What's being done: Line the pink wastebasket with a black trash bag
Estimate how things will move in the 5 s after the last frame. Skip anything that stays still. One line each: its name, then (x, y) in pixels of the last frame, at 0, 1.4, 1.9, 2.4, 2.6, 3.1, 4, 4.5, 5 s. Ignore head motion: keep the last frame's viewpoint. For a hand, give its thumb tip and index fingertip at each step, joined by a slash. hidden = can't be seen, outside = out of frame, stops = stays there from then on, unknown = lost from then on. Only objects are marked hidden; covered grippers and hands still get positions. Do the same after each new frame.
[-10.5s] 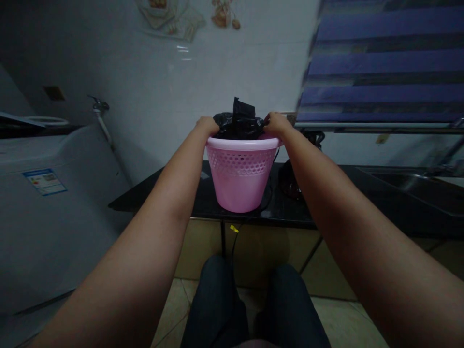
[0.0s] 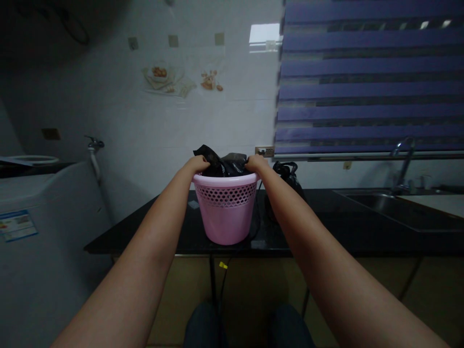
left hand: (208, 164)/(209, 164) (209, 161)/(213, 158) (211, 162)/(213, 162) (204, 164)/(208, 157) (204, 163)/(205, 151) (211, 156)/(201, 150) (213, 161)/(207, 156) stops

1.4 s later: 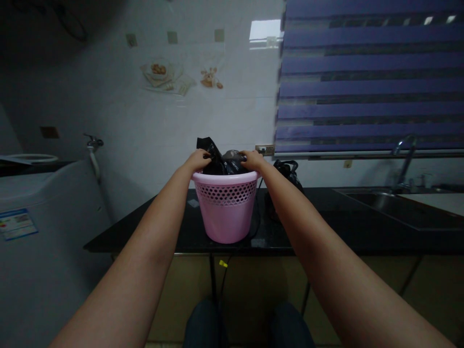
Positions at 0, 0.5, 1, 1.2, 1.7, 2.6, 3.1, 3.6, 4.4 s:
left hand: (209, 160)/(213, 157) (211, 160)/(214, 160) (204, 162)/(208, 156) (204, 161)/(205, 149) (211, 154)/(201, 148) (213, 160)/(207, 155) stops
right hand: (242, 163)/(239, 153) (240, 163)/(242, 163) (248, 161)/(244, 159) (250, 161)/(247, 160) (251, 160)/(248, 158) (238, 156)/(244, 149) (247, 157)/(241, 154) stops

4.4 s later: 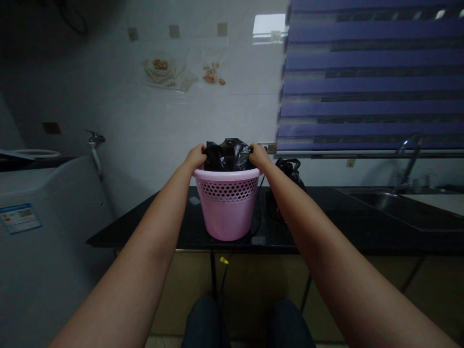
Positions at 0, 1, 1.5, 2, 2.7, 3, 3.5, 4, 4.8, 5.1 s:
left hand: (204, 156)/(208, 152) (206, 156)/(208, 151) (204, 158)/(208, 151) (213, 153)/(210, 154) (210, 152)/(209, 153) (208, 153)/(208, 153) (209, 151)/(207, 154) (211, 148)/(209, 155) (209, 153)/(208, 150) (208, 155)/(210, 151)
right hand: (252, 153)/(246, 151) (250, 153)/(247, 145) (253, 154)/(247, 150) (242, 148)/(248, 151) (247, 150)/(247, 149) (247, 149)/(248, 149) (251, 152)/(249, 146) (245, 149)/(248, 149) (247, 149)/(248, 149) (249, 151)/(246, 148)

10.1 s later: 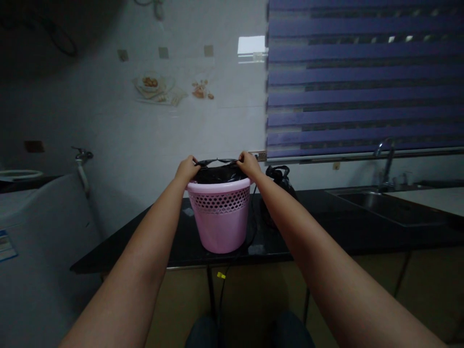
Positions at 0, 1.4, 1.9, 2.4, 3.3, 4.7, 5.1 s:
black trash bag: (218, 173) (222, 172) (221, 173) (221, 175) (221, 180) (221, 182) (220, 184)
left hand: (199, 167)/(199, 164) (201, 170)/(199, 167) (195, 176)/(196, 171) (191, 183)/(193, 181) (193, 197)/(195, 197) (194, 199)/(192, 198) (211, 179)/(213, 174)
right hand: (239, 162)/(238, 160) (243, 164)/(246, 164) (245, 174)/(247, 173) (248, 179)/(249, 179) (248, 191)/(249, 190) (247, 193)/(249, 194) (230, 177)/(227, 174)

